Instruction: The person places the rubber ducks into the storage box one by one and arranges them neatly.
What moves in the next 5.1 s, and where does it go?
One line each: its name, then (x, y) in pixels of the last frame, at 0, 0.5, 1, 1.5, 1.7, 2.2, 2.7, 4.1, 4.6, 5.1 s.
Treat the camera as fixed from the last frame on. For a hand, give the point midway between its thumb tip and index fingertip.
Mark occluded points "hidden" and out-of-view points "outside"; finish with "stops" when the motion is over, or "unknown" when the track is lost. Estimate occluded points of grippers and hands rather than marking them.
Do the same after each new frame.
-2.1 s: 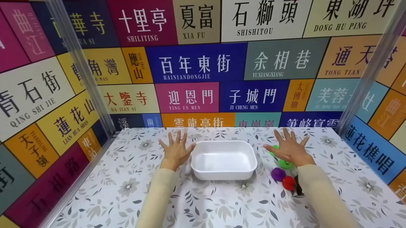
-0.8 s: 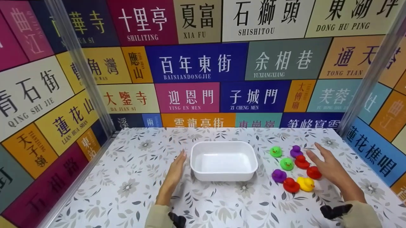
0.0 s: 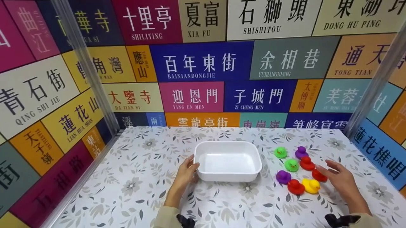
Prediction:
red rubber duck: (319, 175) (320, 175) (320, 174) (323, 169) (320, 166) (304, 161) (286, 161) (244, 155) (233, 152) (223, 152)
right hand: (327, 158) (327, 162) (322, 166) (325, 162) (323, 158) (307, 155) (289, 156) (247, 150) (236, 149) (226, 148)

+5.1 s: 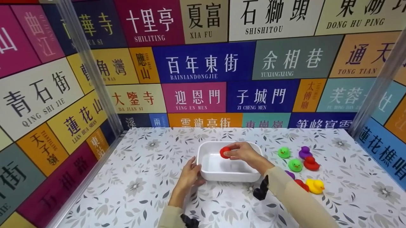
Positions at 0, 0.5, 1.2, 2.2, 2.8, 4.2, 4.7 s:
red rubber duck: (226, 152) (219, 153) (211, 156) stops
right hand: (229, 148) (222, 149) (214, 152) (212, 154) (216, 143) (296, 141) (300, 151)

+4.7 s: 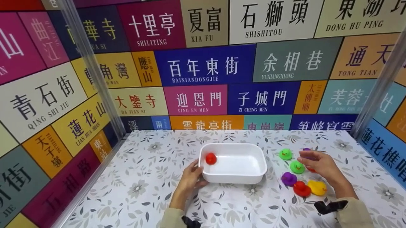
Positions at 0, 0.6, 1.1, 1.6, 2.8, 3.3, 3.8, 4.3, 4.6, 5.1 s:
green rubber duck: (297, 167) (297, 167) (296, 167) (297, 166) (289, 155) (278, 154) (268, 149) (252, 146) (246, 147) (237, 150)
right hand: (302, 152) (302, 157) (300, 160) (300, 162) (292, 151) (282, 149) (272, 144) (256, 142) (249, 143) (240, 146)

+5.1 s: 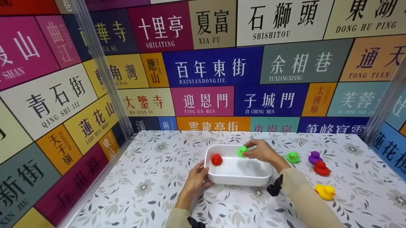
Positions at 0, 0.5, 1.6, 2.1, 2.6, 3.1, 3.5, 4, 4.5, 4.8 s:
green rubber duck: (243, 151) (235, 155) (227, 158) stops
right hand: (246, 148) (238, 152) (232, 155) (232, 156) (237, 152) (257, 149) (276, 152) (295, 157) (296, 166) (296, 170)

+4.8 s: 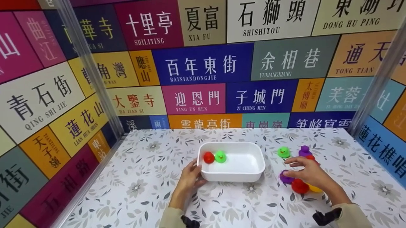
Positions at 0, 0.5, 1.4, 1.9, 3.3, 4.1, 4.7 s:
purple rubber duck: (286, 177) (287, 177) (287, 177) (287, 175) (267, 157) (248, 152) (240, 148)
right hand: (287, 165) (287, 169) (286, 172) (286, 171) (270, 151) (251, 147) (243, 143)

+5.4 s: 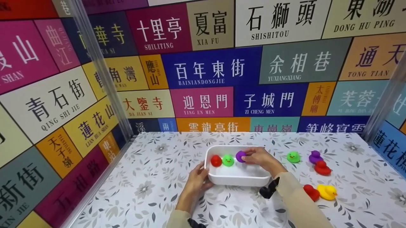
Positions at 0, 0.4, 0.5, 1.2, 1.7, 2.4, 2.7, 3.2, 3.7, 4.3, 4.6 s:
right hand: (245, 153) (246, 155) (245, 156) (244, 157) (244, 155) (253, 148) (268, 151) (293, 156) (310, 166) (311, 175) (310, 180)

